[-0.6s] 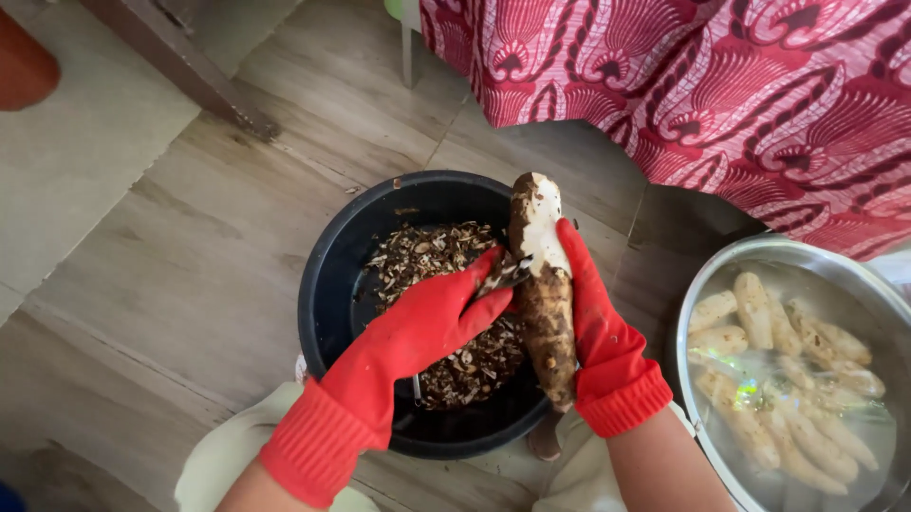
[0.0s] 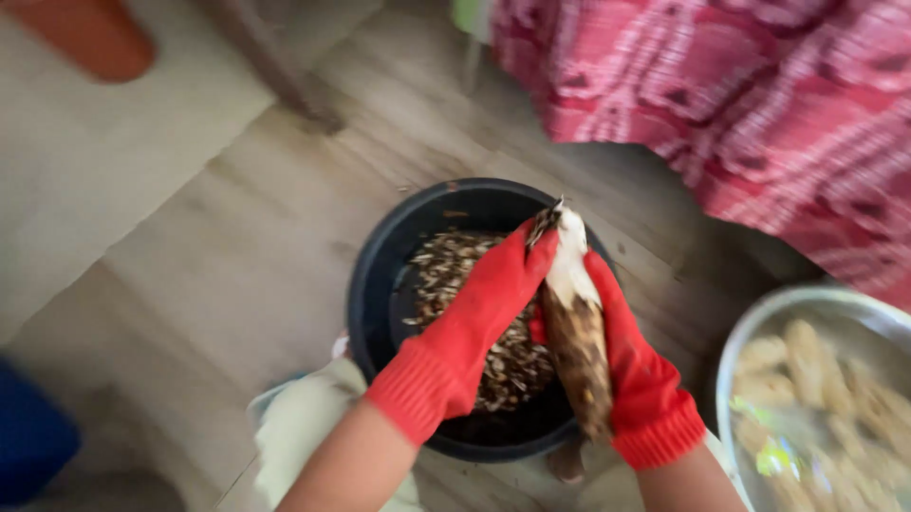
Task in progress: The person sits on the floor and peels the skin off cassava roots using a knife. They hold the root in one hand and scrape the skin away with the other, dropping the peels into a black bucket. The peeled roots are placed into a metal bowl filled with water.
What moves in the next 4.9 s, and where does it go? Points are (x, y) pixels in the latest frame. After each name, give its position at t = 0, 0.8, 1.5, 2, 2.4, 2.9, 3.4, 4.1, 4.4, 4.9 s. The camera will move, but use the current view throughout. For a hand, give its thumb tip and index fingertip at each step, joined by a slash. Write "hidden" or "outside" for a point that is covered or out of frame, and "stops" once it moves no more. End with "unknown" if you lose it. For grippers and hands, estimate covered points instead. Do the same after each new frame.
partly peeled cassava root: (576, 320) (558, 330) (588, 327) (591, 335) (600, 335) (596, 342) (592, 338) (591, 340) (596, 340) (609, 325)
yellow-handled peeling knife: (541, 230) (518, 256) (560, 252) (554, 221) (562, 238) (553, 240) (537, 234) (537, 240) (537, 246) (564, 286)
left hand: (568, 231)/(548, 226) (537, 260)/(512, 230) (574, 259)/(547, 218) (570, 221)/(544, 211) (588, 245)/(569, 217) (580, 246)/(562, 225) (572, 238)/(564, 218) (569, 244)/(561, 219) (575, 246)/(570, 217) (608, 296)/(579, 225)
right hand: (595, 264)/(544, 275) (584, 265)/(524, 300) (601, 273)/(551, 299) (609, 283)/(557, 302) (632, 295)/(571, 315) (620, 298)/(562, 328) (619, 283)/(546, 323) (633, 290)/(558, 318) (640, 287)/(558, 309) (656, 269)/(558, 295)

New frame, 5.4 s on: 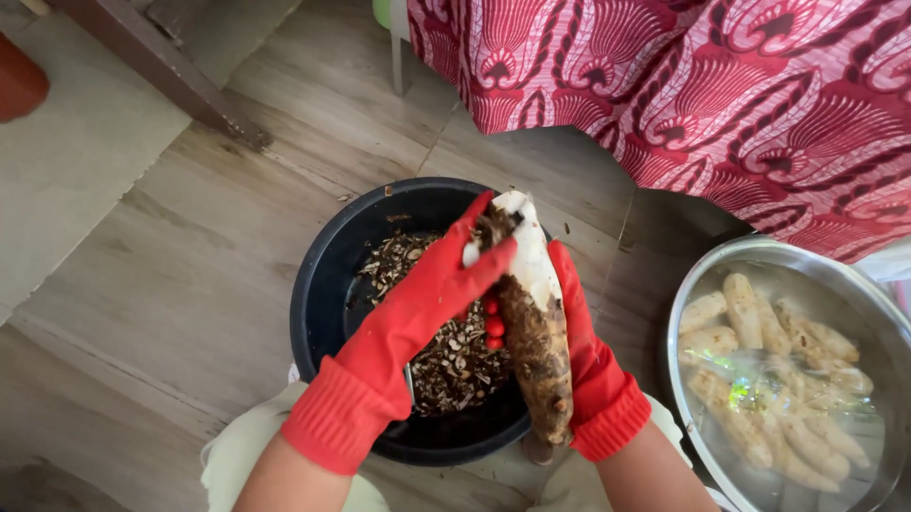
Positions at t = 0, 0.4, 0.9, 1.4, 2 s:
partly peeled cassava root: (537, 316) (538, 321) (542, 323) (540, 321) (498, 327)
yellow-handled peeling knife: (480, 247) (487, 257) (477, 248) (465, 244) (442, 335)
left hand: (517, 236)/(488, 195) (530, 255)/(503, 211) (521, 247)/(497, 205) (500, 232)/(497, 205) (458, 246)/(471, 278)
right hand: (563, 252)/(489, 295) (564, 259)/(493, 306) (569, 255)/(493, 294) (571, 250)/(489, 286) (514, 256)/(455, 294)

